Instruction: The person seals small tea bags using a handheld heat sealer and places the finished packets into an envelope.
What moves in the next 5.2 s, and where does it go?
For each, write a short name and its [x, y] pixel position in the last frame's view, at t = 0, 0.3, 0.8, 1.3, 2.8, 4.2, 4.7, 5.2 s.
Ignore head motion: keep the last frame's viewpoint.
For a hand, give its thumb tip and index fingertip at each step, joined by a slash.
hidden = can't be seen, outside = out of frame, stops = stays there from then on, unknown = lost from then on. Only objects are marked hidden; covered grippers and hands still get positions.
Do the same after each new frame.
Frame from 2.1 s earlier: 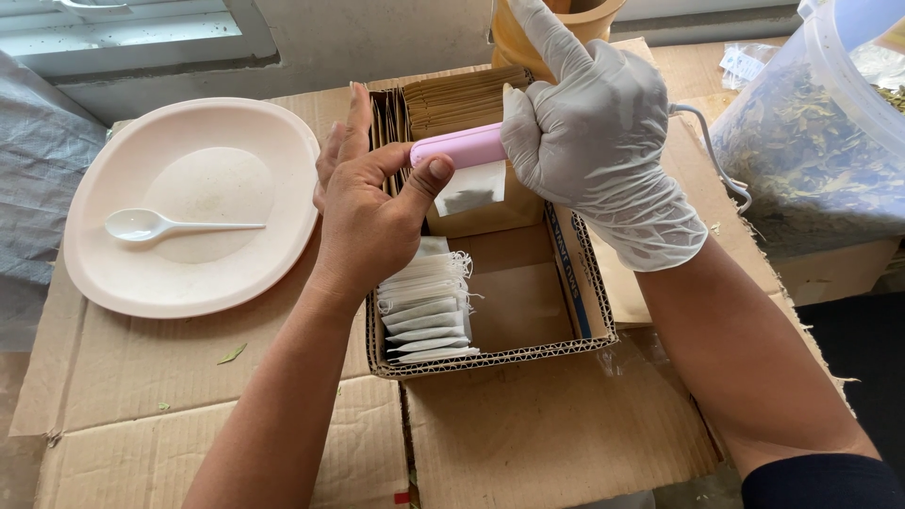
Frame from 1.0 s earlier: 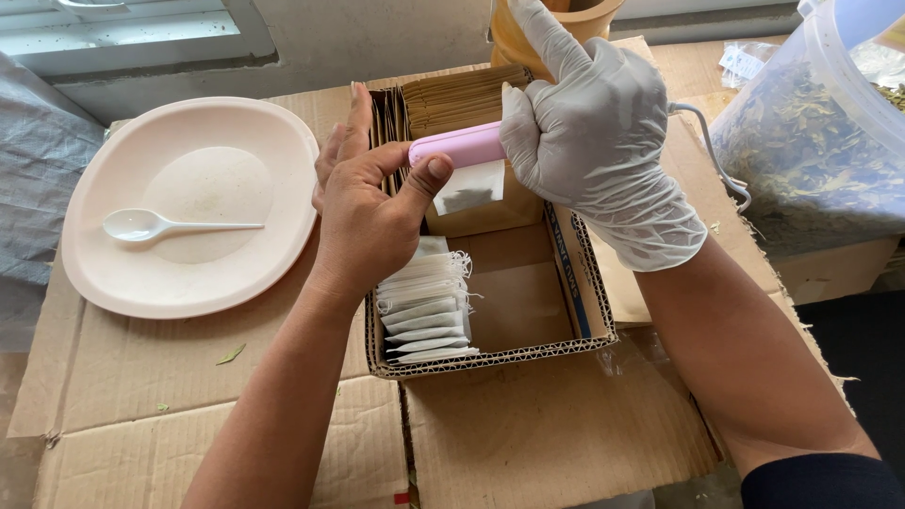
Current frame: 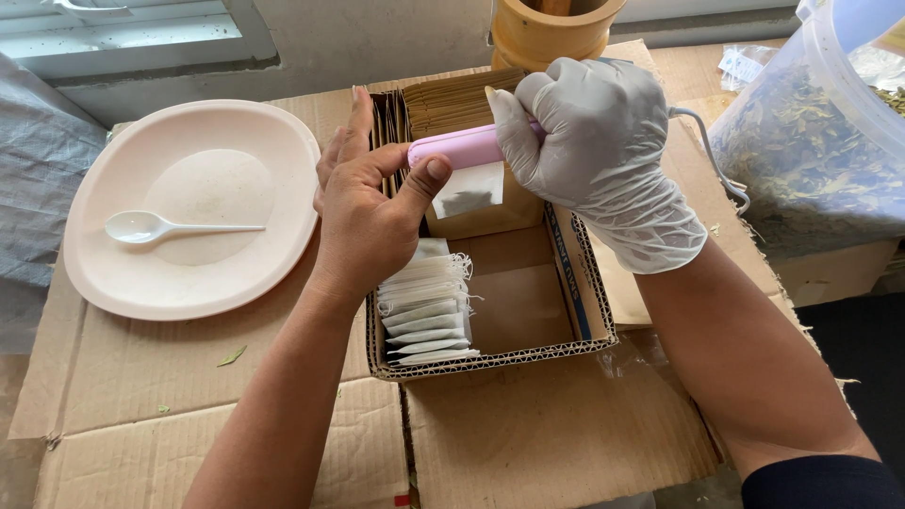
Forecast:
pink handheld heat sealer: [482, 146] [483, 145] [482, 147] [484, 148] [508, 154] [637, 134] [695, 142] [676, 136]
white tea bag: [468, 189] [469, 190] [469, 190] [468, 191] [473, 199] [502, 281] stops
left hand: [444, 159]/[445, 162] [444, 160]/[445, 157] [444, 159]/[445, 158] [444, 159]/[441, 160] [452, 171]/[445, 177] [568, 165]/[531, 108] [627, 143]/[606, 118] [623, 146]/[592, 131]
right hand: [502, 87]/[553, 126] [506, 88]/[552, 125] [506, 90]/[552, 129] [498, 89]/[547, 128] [508, 178]/[492, 141] [612, 182]/[601, 97] [668, 165]/[670, 111] [664, 166]/[666, 120]

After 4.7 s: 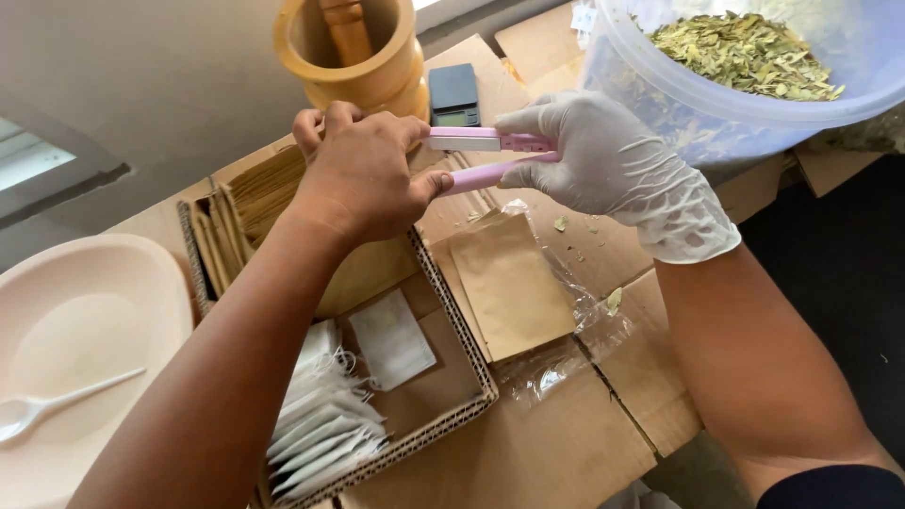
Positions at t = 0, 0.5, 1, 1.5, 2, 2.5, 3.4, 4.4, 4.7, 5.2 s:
pink handheld heat sealer: [518, 153] [491, 135] [479, 155] [475, 149] [471, 147] [420, 305] stops
white tea bag: [392, 339] [392, 339] [392, 339] [392, 339] [392, 339] [392, 339] [357, 351] [341, 307] [355, 305] [349, 295]
left hand: [452, 176]/[431, 150] [457, 173]/[428, 163] [462, 178]/[441, 189] [475, 170]/[447, 202] [475, 173]/[452, 197] [362, 272]/[358, 265] [310, 408]/[312, 348] [327, 303]/[306, 248] [336, 292]/[330, 296] [325, 296]/[319, 303]
right hand: [500, 183]/[487, 126] [502, 180]/[492, 130] [497, 181]/[487, 163] [490, 168]/[488, 176] [488, 168]/[502, 181] [411, 272]/[394, 261] [379, 358]/[393, 338] [342, 338]/[322, 258] [351, 283]/[328, 261] [365, 283]/[331, 253]

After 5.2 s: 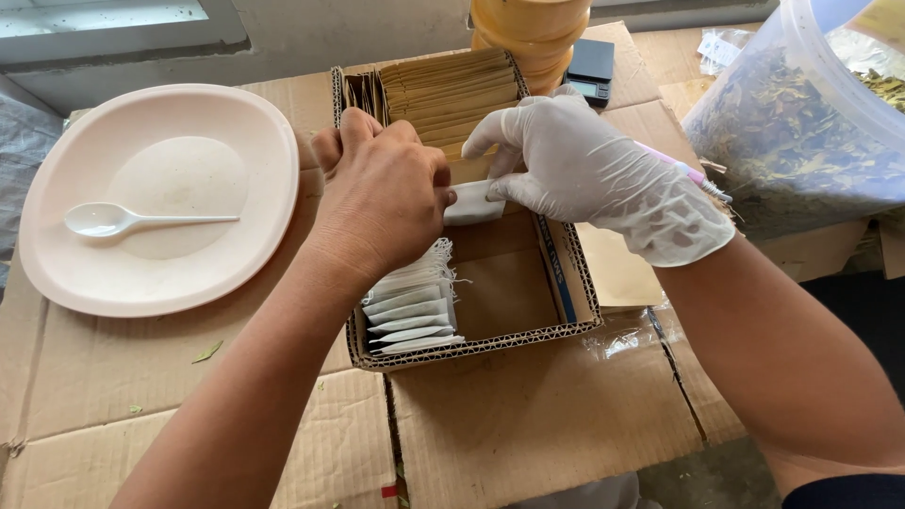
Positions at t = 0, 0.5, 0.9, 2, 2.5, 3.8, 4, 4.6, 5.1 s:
brown paper envelope: [621, 269] [621, 269] [621, 269] [621, 269] [621, 269] [634, 238] [661, 174] [489, 129] [447, 142]
left hand: [455, 193]/[442, 201] [428, 180]/[417, 190] [452, 175]/[432, 176] [516, 185]/[467, 109] [609, 166]/[560, 164] [599, 167]/[595, 174] [599, 138]/[604, 151] [453, 176]/[400, 77] [494, 230]/[422, 30]
right hand: [493, 195]/[470, 157] [493, 177]/[468, 142] [492, 173]/[482, 161] [498, 194]/[470, 129] [572, 168]/[572, 152] [641, 219]/[638, 169] [655, 201]/[659, 138] [569, 108]/[558, 36] [444, 125]/[428, 13]

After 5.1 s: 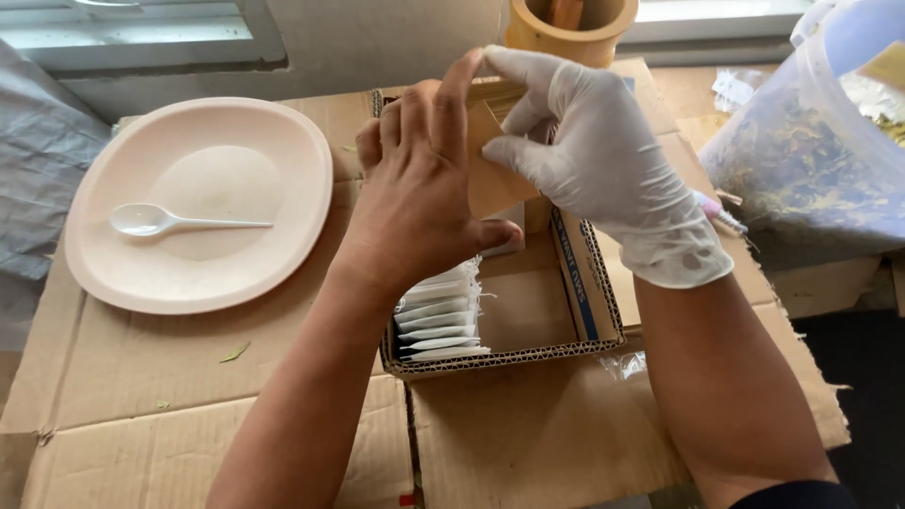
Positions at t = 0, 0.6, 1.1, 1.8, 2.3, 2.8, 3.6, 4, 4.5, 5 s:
brown paper envelope: [489, 163] [474, 144] [488, 140] [466, 119] [454, 126] [473, 124] [467, 158] [476, 165] [473, 168] [473, 172]
left hand: [521, 247]/[472, 61] [511, 200]/[452, 72] [455, 155]/[443, 97] [428, 102]/[418, 61] [486, 199]/[372, 21] [469, 210]/[429, 35] [477, 223]/[485, 91] [486, 236]/[494, 92] [486, 238]/[490, 117] [470, 242]/[480, 129]
right hand: [486, 146]/[479, 46] [506, 138]/[495, 55] [541, 111]/[525, 41] [485, 144]/[476, 127] [471, 146]/[469, 78] [495, 123]/[493, 63] [496, 136]/[472, 91] [500, 137]/[465, 104] [481, 144]/[473, 94] [482, 151]/[461, 113]

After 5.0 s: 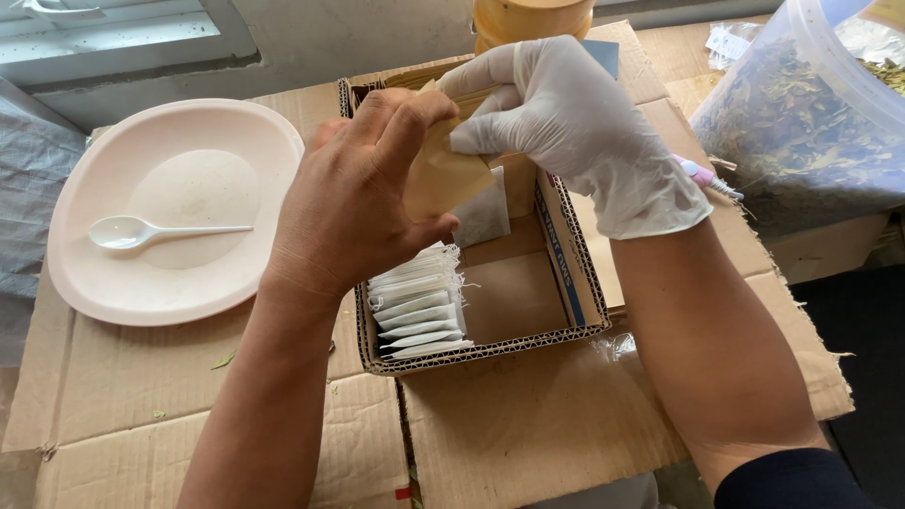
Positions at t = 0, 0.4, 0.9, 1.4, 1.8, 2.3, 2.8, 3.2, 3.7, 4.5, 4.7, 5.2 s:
brown paper envelope: [443, 163] [430, 155] [425, 152] [435, 145] [451, 169] [453, 162] [452, 162] [445, 150] [434, 155] [449, 165] stops
left hand: [450, 234]/[447, 116] [449, 224]/[428, 93] [461, 209]/[424, 75] [464, 183]/[401, 51] [491, 226]/[434, 86] [480, 210]/[428, 73] [480, 217]/[418, 76] [475, 206]/[421, 96] [464, 225]/[416, 92] [475, 230]/[439, 91] [471, 228]/[443, 92] [467, 219]/[444, 91]
right hand: [451, 140]/[428, 101] [457, 112]/[420, 80] [457, 107]/[410, 70] [458, 96]/[408, 63] [479, 150]/[424, 94] [477, 141]/[412, 99] [492, 150]/[415, 98] [490, 140]/[434, 84] [467, 153]/[427, 132] [487, 155]/[419, 135] [494, 159]/[427, 138] [490, 142]/[429, 109]

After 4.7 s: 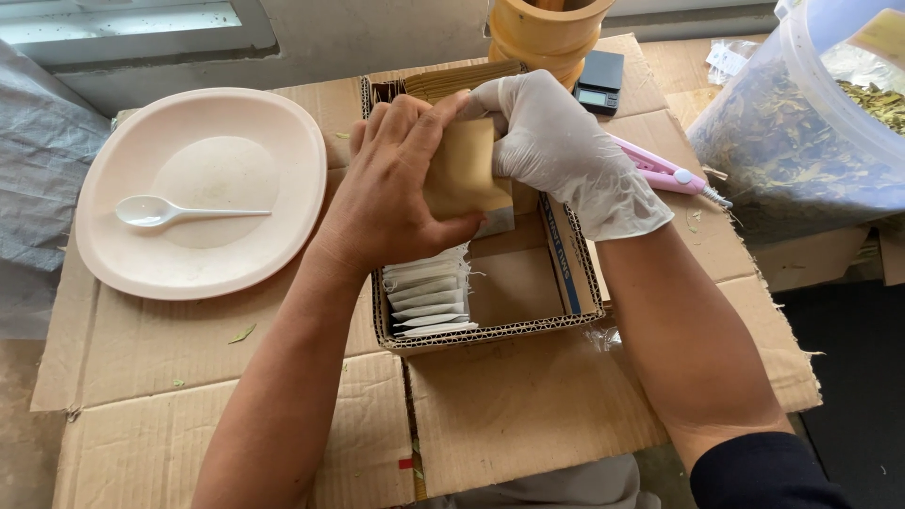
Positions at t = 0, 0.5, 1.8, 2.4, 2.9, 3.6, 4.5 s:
brown paper envelope: [462, 170] [465, 166] [442, 138] [451, 130] [448, 134] stops
left hand: [481, 221]/[463, 95] [478, 212]/[464, 94] [473, 199]/[409, 53] [473, 206]/[421, 60] [467, 209]/[421, 73] [483, 206]/[415, 66] [474, 193]/[417, 78]
right hand: [505, 158]/[445, 136] [502, 143]/[447, 110] [467, 164]/[453, 35] [451, 161]/[455, 15] [460, 150]/[451, 25] [457, 143]/[438, 7] [449, 155]/[439, 29]

